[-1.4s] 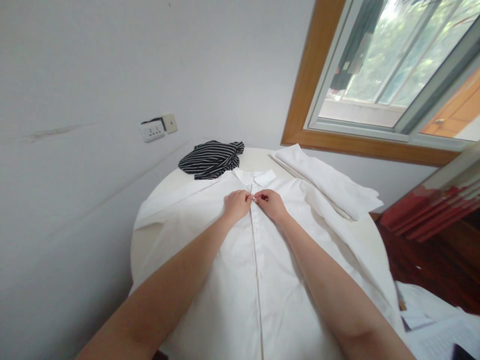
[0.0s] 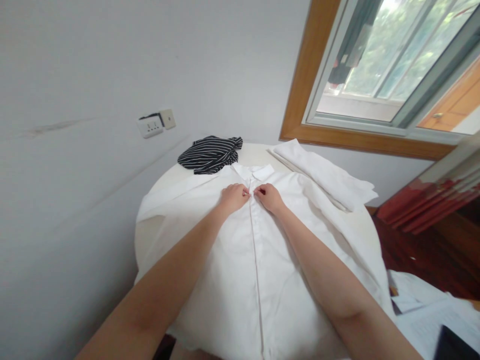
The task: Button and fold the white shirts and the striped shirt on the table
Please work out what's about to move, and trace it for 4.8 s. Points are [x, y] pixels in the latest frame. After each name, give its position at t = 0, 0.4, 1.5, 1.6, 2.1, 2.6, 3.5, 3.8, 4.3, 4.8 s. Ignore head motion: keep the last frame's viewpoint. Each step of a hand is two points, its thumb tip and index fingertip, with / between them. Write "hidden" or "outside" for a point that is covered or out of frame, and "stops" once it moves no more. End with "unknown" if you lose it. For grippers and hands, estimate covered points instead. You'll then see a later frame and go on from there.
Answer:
left hand: [248, 195]/[246, 194] [248, 221]/[250, 222] [252, 225]/[254, 222] [253, 225]/[254, 222] [255, 222]/[253, 223] [253, 220]/[250, 224] [251, 216]/[249, 221] [250, 216]/[249, 221] [249, 217]/[249, 222] [253, 218]/[251, 221]
right hand: [257, 192]/[255, 195] [256, 222]/[256, 225] [265, 228]/[264, 228] [266, 228]/[265, 231] [263, 225]/[261, 225] [263, 225]/[260, 225] [261, 223]/[254, 224] stops

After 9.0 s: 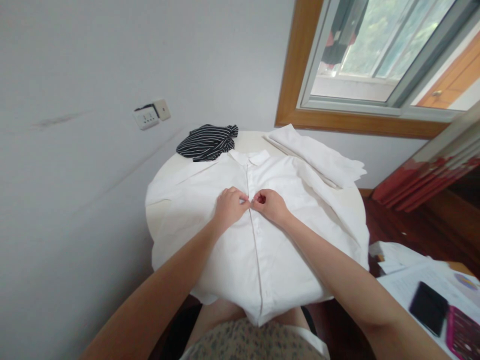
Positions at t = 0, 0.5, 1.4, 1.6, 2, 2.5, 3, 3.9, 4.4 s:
left hand: [246, 201]/[247, 202] [247, 200]/[247, 201] [247, 240]/[252, 236] [249, 239]/[252, 236] [255, 237]/[256, 236] [257, 236]/[253, 238] [257, 236]/[254, 236] [254, 231]/[251, 235] [253, 231]/[251, 235]
right hand: [254, 204]/[255, 203] [255, 204]/[255, 205] [257, 242]/[261, 236] [261, 242]/[262, 238] [268, 240]/[265, 239] [268, 240]/[265, 237] [268, 240]/[264, 237] [268, 238]/[263, 234] [264, 238]/[260, 236]

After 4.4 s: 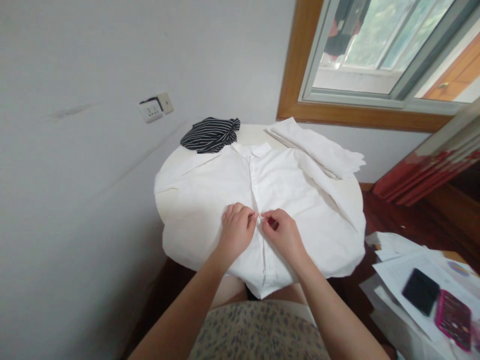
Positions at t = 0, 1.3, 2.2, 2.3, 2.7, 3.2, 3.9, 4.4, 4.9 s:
white button-up collared shirt: [257, 202] [254, 203] [254, 204] [254, 204] [253, 203] [254, 205] [253, 206] [252, 194] [252, 185]
left hand: [254, 216]/[252, 220] [252, 214]/[251, 220] [252, 216]/[252, 220] [252, 215]/[251, 220] [250, 215]/[251, 220] [250, 214]/[251, 220] [252, 213]/[252, 213] [249, 194]/[251, 192] [249, 183]/[249, 183]
right hand: [265, 222]/[262, 220] [260, 218]/[257, 219] [261, 220]/[256, 222] [262, 221]/[257, 222] [256, 216]/[259, 224] [258, 216]/[258, 223] [258, 207]/[262, 216] [254, 190]/[256, 197] [253, 179]/[254, 185]

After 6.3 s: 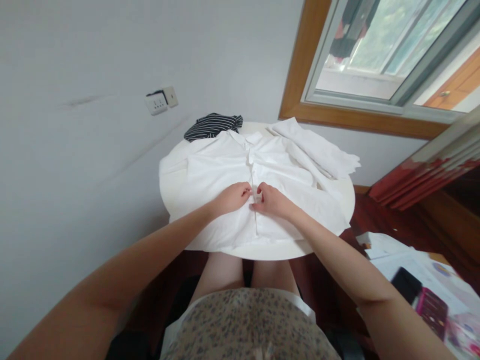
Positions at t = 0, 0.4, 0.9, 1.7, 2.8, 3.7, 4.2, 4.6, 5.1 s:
left hand: [249, 193]/[251, 198] [256, 199]/[255, 198] [260, 199]/[257, 200] [255, 195]/[254, 200] [254, 195]/[255, 200] [255, 198]/[254, 202] [254, 195]/[254, 201] stops
right hand: [252, 207]/[257, 194] [266, 204]/[264, 203] [270, 201]/[266, 200] [267, 199]/[260, 196] [264, 197]/[257, 197] [265, 200]/[257, 198] [265, 197]/[257, 196] [263, 199]/[258, 199] [259, 198]/[257, 198]

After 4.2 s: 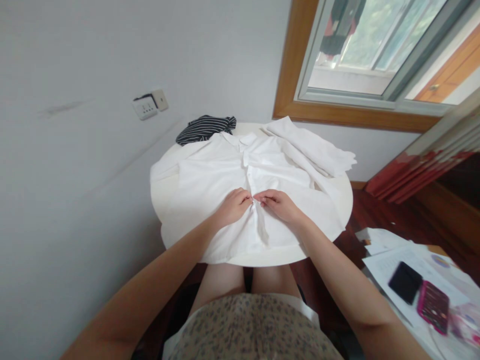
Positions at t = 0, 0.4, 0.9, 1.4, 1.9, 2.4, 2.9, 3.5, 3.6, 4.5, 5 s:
white button-up collared shirt: [251, 185] [251, 185] [251, 184] [250, 184] [250, 184] [249, 185] [248, 196] [248, 203] [250, 199] [248, 199] [245, 197]
left hand: [251, 198]/[251, 204] [251, 199]/[252, 203] [248, 198]/[251, 204] [249, 200]/[248, 205] [251, 198]/[248, 205] [247, 205]/[247, 204] [224, 228]/[229, 208] [240, 186]/[238, 174] [231, 190]/[227, 177] [220, 164]/[219, 159] [235, 161]/[231, 154]
right hand: [262, 200]/[253, 199] [260, 202]/[255, 202] [255, 201]/[253, 201] [255, 202]/[253, 201] [254, 198]/[256, 206] [255, 197]/[258, 208] [279, 222]/[275, 203] [251, 189]/[253, 178] [260, 191]/[265, 178] [261, 164]/[267, 158] [245, 160]/[248, 153]

